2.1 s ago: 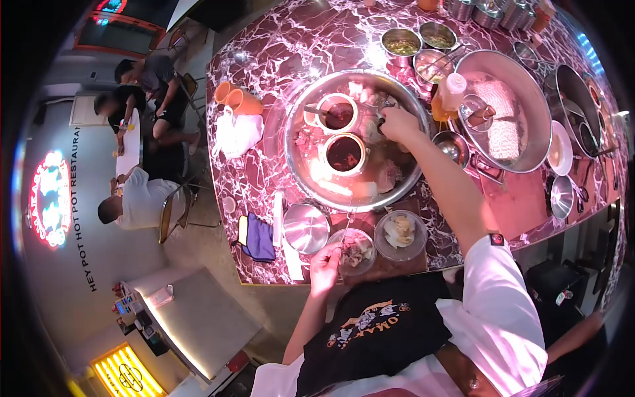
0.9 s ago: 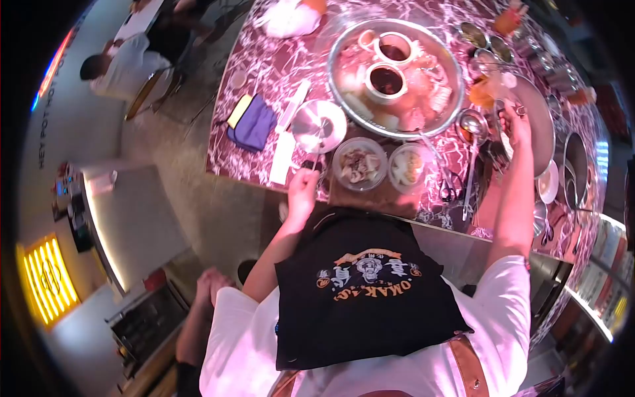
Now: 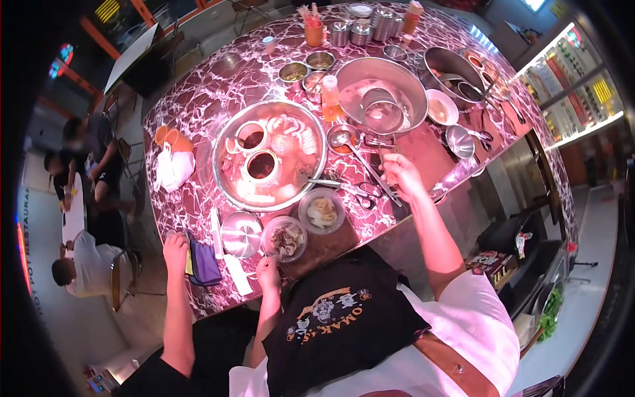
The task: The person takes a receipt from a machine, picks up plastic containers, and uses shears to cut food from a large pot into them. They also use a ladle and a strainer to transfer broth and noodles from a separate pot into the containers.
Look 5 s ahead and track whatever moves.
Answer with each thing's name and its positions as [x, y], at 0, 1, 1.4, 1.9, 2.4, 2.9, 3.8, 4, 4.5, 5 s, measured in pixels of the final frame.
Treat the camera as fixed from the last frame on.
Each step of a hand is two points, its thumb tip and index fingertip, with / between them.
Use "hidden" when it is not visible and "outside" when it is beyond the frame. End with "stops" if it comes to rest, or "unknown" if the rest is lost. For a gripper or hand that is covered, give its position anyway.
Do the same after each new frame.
cylindrical metal strainer with wooden handle: [381, 115] [378, 120] [370, 124] [325, 166] [315, 166] [355, 150] [441, 69] [445, 76] stops
thin metal serving fork: [264, 252] [267, 260] [267, 263] [261, 257] [260, 258] [260, 250] [260, 236] [269, 237] [293, 246] [301, 244]
left hand: [274, 254]/[276, 261] [272, 272]/[280, 272] [271, 275]/[278, 273] [265, 272]/[266, 263] [266, 270]/[267, 262] [267, 266]/[266, 256] [260, 255]/[257, 248] [269, 253]/[268, 246] [288, 261]/[289, 252] [296, 266]/[299, 260]
right hand: [388, 162]/[383, 159] [390, 171]/[389, 168] [379, 195]/[378, 182] [355, 239]/[362, 216] [354, 237]/[358, 214] [378, 208]/[374, 199] [456, 69]/[447, 69] [403, 119]/[400, 125] [360, 199]/[362, 184] [371, 195]/[370, 185]

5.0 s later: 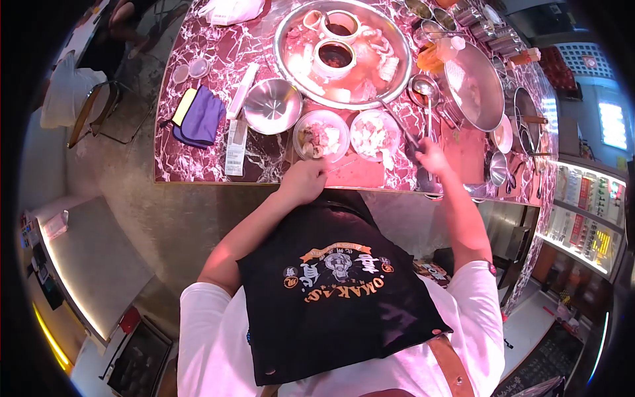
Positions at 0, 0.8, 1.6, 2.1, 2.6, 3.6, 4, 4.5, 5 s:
black-handled kitchen shears: [406, 132] [422, 152] [415, 165] [422, 180] [504, 282] [414, 153] [413, 166] [432, 161] [433, 152]
thin metal serving fork: [345, 154] [359, 158] hidden hidden hidden [310, 144] [298, 143] [292, 146] [291, 146]
left hand: [325, 174]/[329, 169] [342, 167]/[348, 162] [331, 157]/[337, 150] [340, 151]/[342, 145] [327, 117]/[332, 108] [299, 161]/[300, 152] [287, 160]/[290, 151] [279, 168]/[281, 158] [278, 170]/[280, 159]
right hand: [417, 154]/[421, 145] [451, 163]/[443, 148] [432, 189]/[428, 173] [427, 204]/[427, 191] [503, 280]/[494, 275] [432, 181]/[435, 161] [434, 194]/[433, 169] [453, 189]/[452, 164] [457, 178]/[454, 154]

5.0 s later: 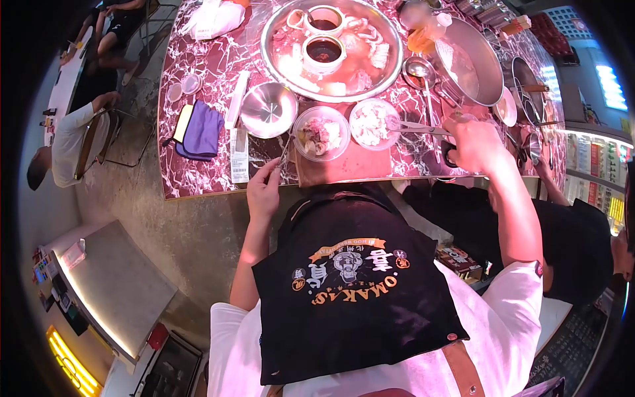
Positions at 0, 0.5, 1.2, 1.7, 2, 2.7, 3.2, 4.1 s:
black-handled kitchen shears: [429, 130] [423, 129] [406, 75] [397, 68] [389, 71] [395, 61] [388, 58] [402, 66]
thin metal serving fork: [287, 146] [290, 143] [338, 69] [341, 60] [340, 66] [348, 60] [352, 60] [354, 55]
left hand: [277, 171]/[278, 160] [282, 165]/[283, 156] [325, 71]/[326, 71] [326, 59]/[326, 60] [327, 69]/[329, 67] [341, 67]/[340, 66] [344, 66]/[343, 67] [345, 61]/[344, 59]
right hand: [457, 153]/[450, 128] [458, 147]/[449, 131] [431, 90]/[427, 78] [421, 80]/[413, 71] [405, 89]/[404, 77] [411, 79]/[411, 67] [399, 80]/[401, 66] [414, 82]/[414, 72]

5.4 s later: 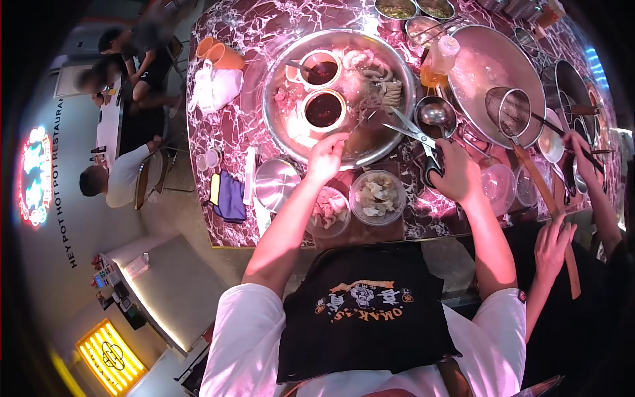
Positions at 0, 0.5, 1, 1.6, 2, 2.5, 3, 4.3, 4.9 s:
black-handled kitchen shears: [421, 137] [381, 143] [357, 146] [357, 141] [345, 149] [375, 198] [396, 237] [402, 242] [404, 242]
thin metal serving fork: [359, 124] [329, 156] [310, 161] [303, 160] [305, 166] [300, 204] [344, 232] [358, 229] [351, 225]
left hand: [342, 142]/[345, 136] [312, 174]/[316, 166] [297, 181]/[303, 172] [293, 187]/[299, 178] [295, 190]/[300, 182] [291, 222]/[301, 214] [327, 244]/[338, 237] [346, 242]/[355, 236] [343, 241]/[352, 239]
right hand: [436, 171]/[441, 141] [403, 167]/[396, 137] [380, 166]/[369, 138] [394, 161]/[377, 134] [376, 159]/[356, 140] [409, 234]/[398, 194] [416, 271]/[415, 242] [414, 278]/[424, 247] [417, 276]/[425, 249]

